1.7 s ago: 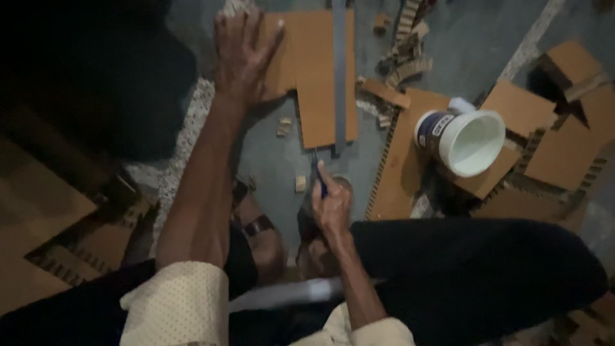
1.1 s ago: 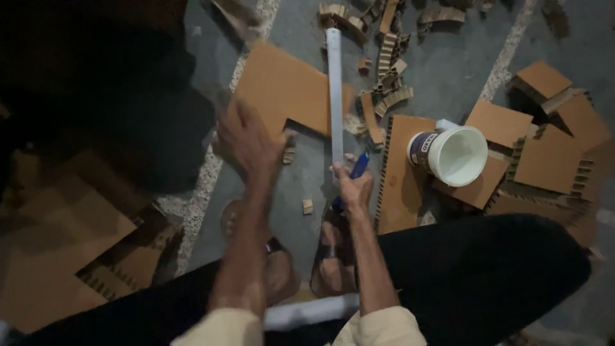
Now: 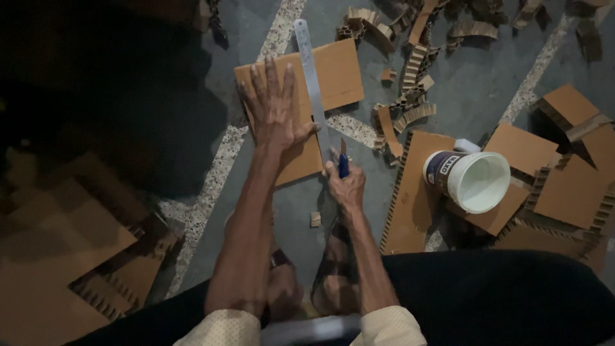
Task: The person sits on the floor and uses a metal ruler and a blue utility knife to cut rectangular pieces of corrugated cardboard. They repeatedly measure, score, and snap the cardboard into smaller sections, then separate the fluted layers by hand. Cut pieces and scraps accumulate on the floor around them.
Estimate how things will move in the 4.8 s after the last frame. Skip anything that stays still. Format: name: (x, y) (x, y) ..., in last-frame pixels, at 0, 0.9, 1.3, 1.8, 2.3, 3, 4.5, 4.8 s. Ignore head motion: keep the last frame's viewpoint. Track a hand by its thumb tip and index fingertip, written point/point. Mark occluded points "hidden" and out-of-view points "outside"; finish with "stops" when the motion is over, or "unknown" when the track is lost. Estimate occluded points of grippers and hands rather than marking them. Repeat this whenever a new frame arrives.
metal ruler: (314, 92) (312, 91) (311, 91) (309, 87) (307, 82) (309, 91) hidden hidden
blue utility knife: (343, 164) (342, 162) (342, 162) (347, 155) (312, 62) (317, 68) (324, 101) (299, 73)
left hand: (319, 132)/(287, 68) (321, 130)/(304, 75) (322, 129)/(304, 74) (317, 127)/(303, 69) (309, 130)/(302, 65) (301, 121)/(301, 65) (308, 170)/(302, 103) (307, 156)/(300, 102)
right hand: (329, 162)/(333, 149) (329, 160)/(334, 149) (329, 161)/(332, 150) (333, 158)/(340, 159) (322, 81)/(321, 60) (323, 72)/(317, 62) (331, 110)/(337, 86) (319, 81)/(320, 60)

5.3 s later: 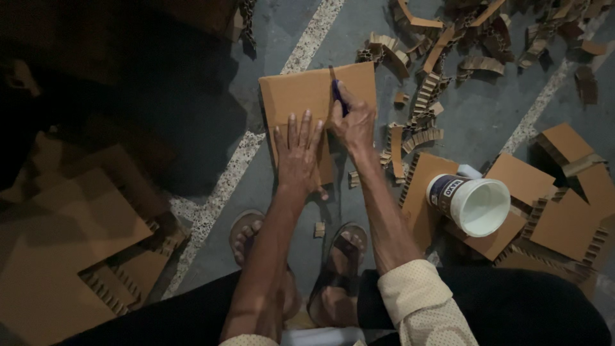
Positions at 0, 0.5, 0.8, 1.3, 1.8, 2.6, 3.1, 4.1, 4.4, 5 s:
L-shaped honeycomb cardboard piece: (310, 112) (313, 113) (310, 114) (312, 113) (311, 113) (311, 136) (334, 260) (333, 321) (339, 316) (353, 312)
blue utility knife: (337, 92) (340, 100) (341, 129) (340, 144) (343, 164) (386, 213) stops
left hand: (323, 197)/(319, 121) (325, 193)/(319, 123) (320, 175)/(320, 121) (323, 189)/(319, 122) (325, 191)/(318, 123) (328, 174)/(289, 133) (326, 230)/(279, 196) (321, 312)/(308, 287) (332, 316)/(320, 301) (342, 331)/(324, 286)
right hand: (342, 101)/(340, 83) (343, 108)/(344, 94) (341, 138)/(344, 123) (344, 150)/(345, 134) (344, 173)/(349, 160) (322, 192)/(326, 180) (401, 264)/(387, 242) (385, 290)/(372, 249) (399, 266)/(369, 276) (360, 331)/(362, 290)

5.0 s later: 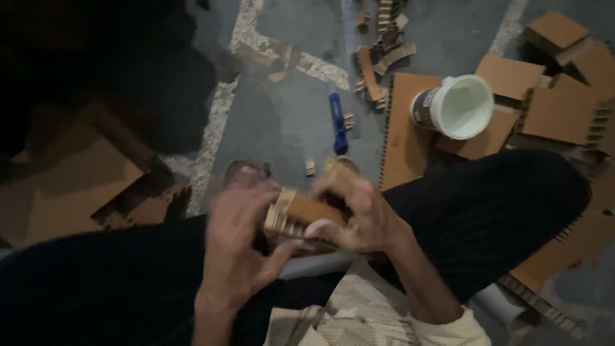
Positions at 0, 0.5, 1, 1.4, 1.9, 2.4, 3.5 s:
L-shaped honeycomb cardboard piece: (306, 213) (334, 219) (322, 234) (328, 225) (324, 217) (310, 239) (260, 264)
narrow cardboard strip: hidden hidden hidden hidden (383, 155) (349, 1) hidden
left hand: (300, 235)/(269, 188) (325, 262)/(322, 239) (328, 260)/(321, 235) (325, 255)/(320, 225) (311, 261)/(308, 226) (272, 280)/(264, 233) (277, 295)/(262, 263)
right hand: (311, 227)/(317, 196) (303, 233)/(305, 202) (302, 207)/(298, 191) (329, 219)/(325, 196) (375, 168)/(390, 127) (348, 231)/(347, 208) (364, 221)/(376, 198)

